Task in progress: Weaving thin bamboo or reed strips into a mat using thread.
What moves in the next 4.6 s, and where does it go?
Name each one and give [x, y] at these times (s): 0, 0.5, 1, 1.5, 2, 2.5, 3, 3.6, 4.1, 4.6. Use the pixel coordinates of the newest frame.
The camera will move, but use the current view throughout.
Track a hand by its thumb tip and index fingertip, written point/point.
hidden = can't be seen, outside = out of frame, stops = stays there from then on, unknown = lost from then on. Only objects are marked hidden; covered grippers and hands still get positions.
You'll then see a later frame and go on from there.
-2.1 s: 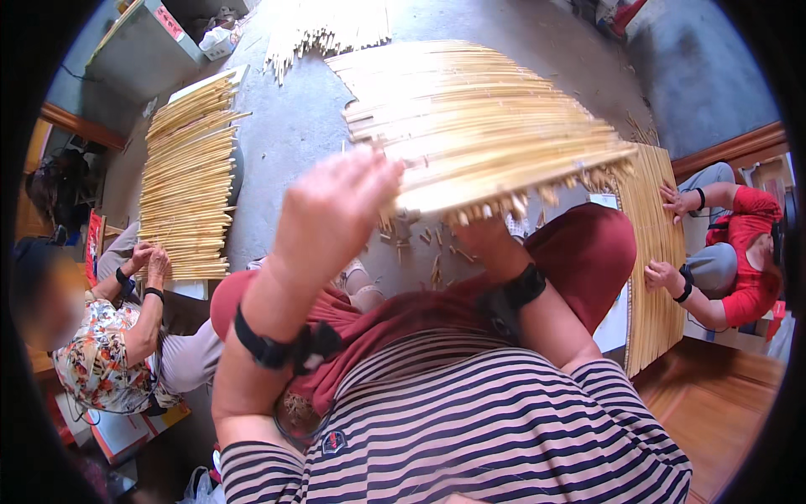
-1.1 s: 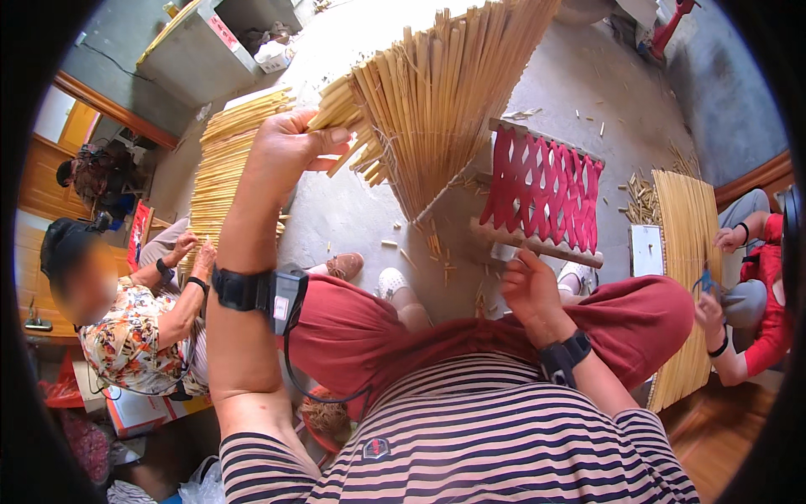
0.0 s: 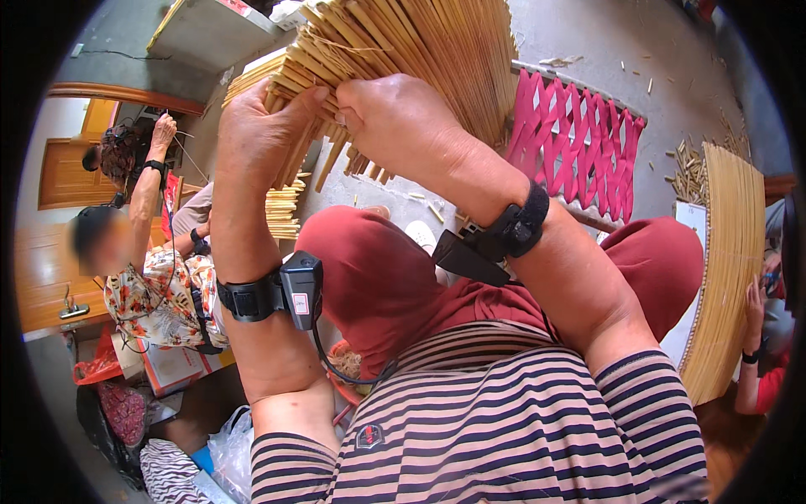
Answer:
woven reed mat: [416, 63] [417, 74] [416, 63] [414, 60] [408, 63] [415, 65] [405, 66] [398, 57] [417, 64] [494, 99]
needle with white thread: [338, 113] [428, 114] [412, 95] [406, 88] [408, 87] [407, 90] [399, 91] [405, 95] [434, 112] hidden
left hand: [328, 90]/[319, 87] [332, 54]/[324, 62] [326, 41]/[321, 59] [333, 40]/[316, 59] [342, 38]/[325, 56] [339, 39]/[322, 53] [330, 39]/[317, 53] [346, 40]/[325, 55] [378, 60]/[350, 68] [487, 251]/[460, 161]
right hand: [354, 119]/[359, 116] [429, 101]/[429, 104] [414, 102]/[412, 98] [405, 96]/[399, 87] [413, 91]/[406, 87] [408, 95]/[403, 90] [404, 94]/[398, 93] [414, 85]/[404, 85] [431, 89]/[423, 85] [548, 145]/[534, 138]

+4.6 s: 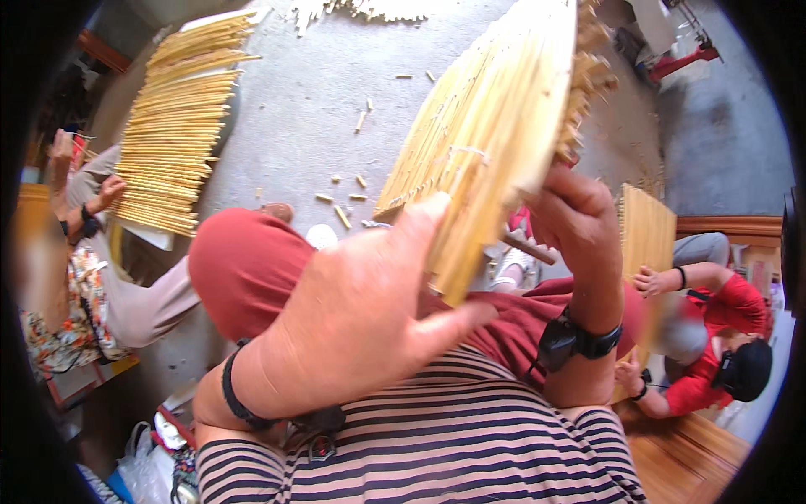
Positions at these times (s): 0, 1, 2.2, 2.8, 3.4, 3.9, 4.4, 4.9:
woven reed mat: [491, 132] [490, 102] [471, 119] [559, 144] [470, 164] [457, 163] [459, 153] [409, 66]
left hand: [460, 300]/[441, 196] [462, 209]/[465, 185] [464, 250]/[448, 280] [453, 232]/[496, 223] [455, 251]/[489, 247] [453, 247]/[488, 248] [428, 291]/[431, 227] [332, 127]/[327, 111]
right hand: [527, 191]/[512, 179] [565, 193]/[554, 191] [601, 73]/[576, 54] [618, 262]/[635, 215] [549, 221]/[570, 179] [544, 218]/[564, 172] [552, 202]/[559, 162] [481, 92]/[475, 71]

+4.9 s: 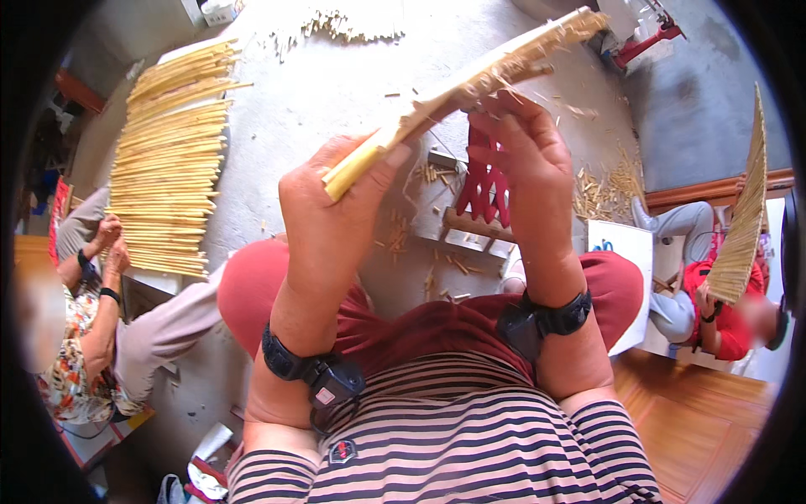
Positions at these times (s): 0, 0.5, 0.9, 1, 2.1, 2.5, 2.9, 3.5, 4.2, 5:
woven reed mat: [460, 91] [387, 50] [390, 63] [397, 65] [373, 89] [374, 78] [404, 89] [440, 94] [470, 95] [525, 82]
needle with white thread: [411, 183] [411, 183] [411, 183] [411, 183] [347, 150] [350, 150] [374, 157] [414, 160] [461, 152] [516, 144]
left hand: [401, 147]/[386, 132] [314, 46]/[316, 61] [316, 93]/[314, 95] [327, 101]/[324, 100] [338, 80]/[317, 34] [338, 87]/[314, 47] [358, 96]/[327, 61] [419, 99]/[378, 56] [400, 149]/[365, 108] [487, 102]/[437, 73]
right hand: [518, 112]/[504, 92] [466, 120]/[468, 128] [482, 126]/[492, 90] [441, 120]/[451, 84] [350, 129]/[333, 140] [346, 121]/[339, 137] [369, 141]/[364, 156] [418, 133]/[410, 149] [473, 127]/[458, 142] [521, 148]/[510, 153]

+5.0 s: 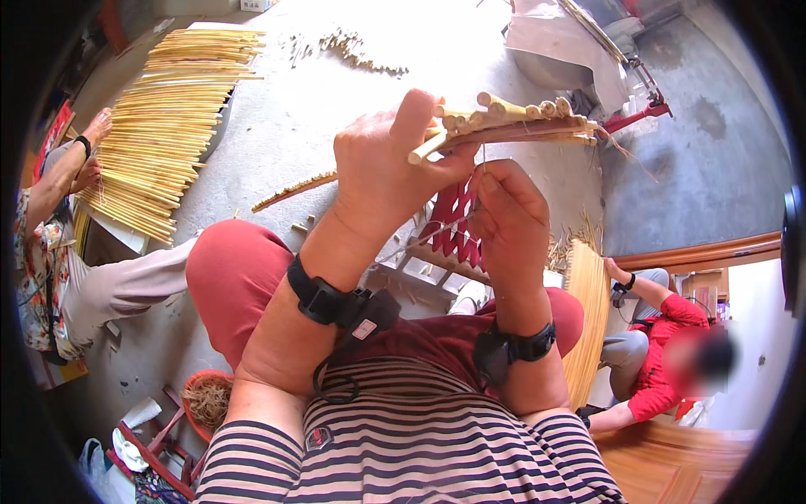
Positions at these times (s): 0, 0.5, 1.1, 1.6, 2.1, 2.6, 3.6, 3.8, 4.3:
woven reed mat: [497, 126] [461, 92] [458, 213] [445, 220] [441, 219] [463, 227] [460, 232] stops
needle with white thread: [481, 170] [459, 136] hidden hidden hidden hidden hidden hidden hidden
left hand: [466, 138]/[436, 107] [422, 111]/[388, 93] [423, 271]/[429, 256] [432, 288]/[442, 267] [415, 298]/[405, 324] [401, 245]/[411, 237] [424, 271]/[427, 277] [430, 274]/[428, 273] [423, 277]/[421, 274]
right hand: [485, 175]/[475, 178] [465, 162]/[451, 166] [475, 267]/[472, 252] [471, 303]/[467, 280] [489, 282]/[462, 275] [506, 285]/[479, 273] unknown

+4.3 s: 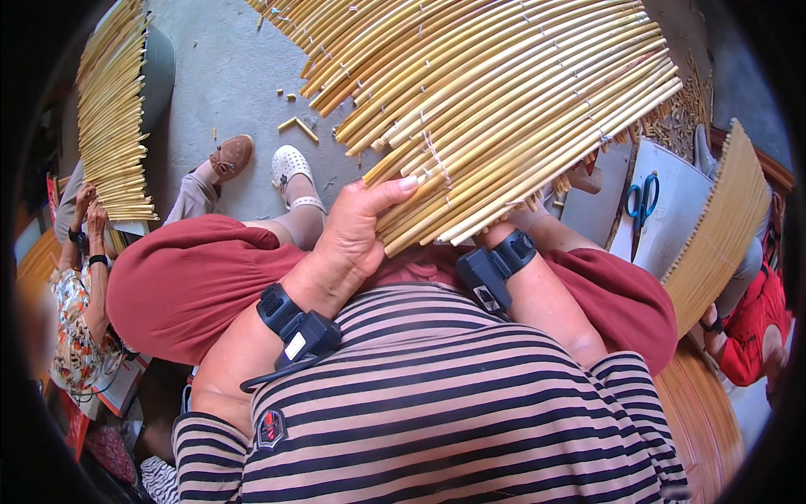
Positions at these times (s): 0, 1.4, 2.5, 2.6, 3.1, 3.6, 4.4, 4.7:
woven reed mat: [491, 88] [492, 91] [484, 95] [478, 98] [486, 81] [496, 60] hidden hidden
needle with white thread: hidden hidden hidden hidden hidden hidden [129, 134] [110, 77]
left hand: [416, 179]/[426, 161] [422, 180]/[432, 160] [424, 178]/[434, 157] [419, 177]/[428, 156] [340, 173]/[307, 120] [409, 227]/[419, 188] [67, 173]/[66, 138] unknown

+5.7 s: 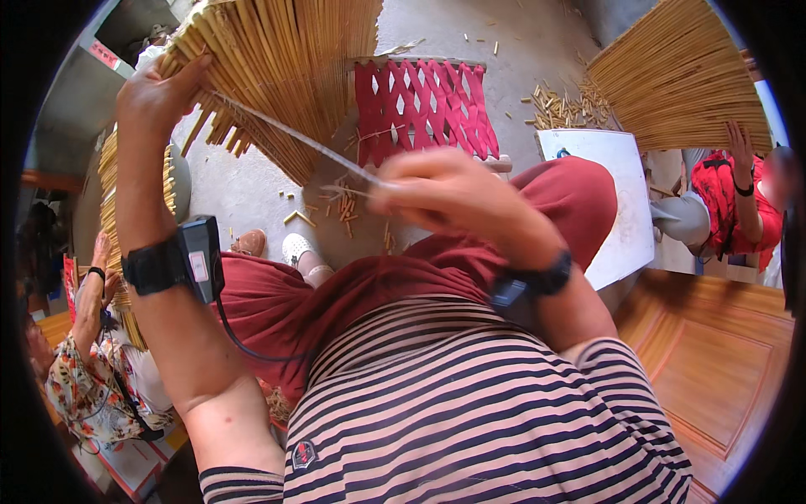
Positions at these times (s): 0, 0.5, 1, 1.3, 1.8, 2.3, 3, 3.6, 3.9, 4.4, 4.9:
woven reed mat: [283, 69] [274, 90] [287, 53] [287, 53] [287, 53] [287, 53] [287, 53] [279, 54] [273, 55] [262, 63] [252, 62]
needle with white thread: [321, 151] [461, 206] [476, 243] [479, 245] [485, 258] [428, 288] [344, 249] [292, 123] [247, 93] [244, 95] [238, 90]
left hand: [205, 52]/[191, 63] [190, 48]/[185, 57] [324, 222]/[328, 214] [338, 177]/[350, 172] [149, 246]/[157, 251] [86, 315]/[86, 300] [336, 270]/[357, 289] [192, 77]/[169, 71] [218, 45]/[204, 60] [209, 45]/[202, 54] [193, 37]/[191, 50]
right hand: [391, 193]/[392, 214] [594, 306]/[590, 310] [572, 300]/[565, 304] [583, 289]/[574, 289] [575, 243]/[571, 243] [581, 233]/[592, 213] [361, 194]/[344, 212] [316, 108]/[322, 112] [268, 79]/[265, 85] stops

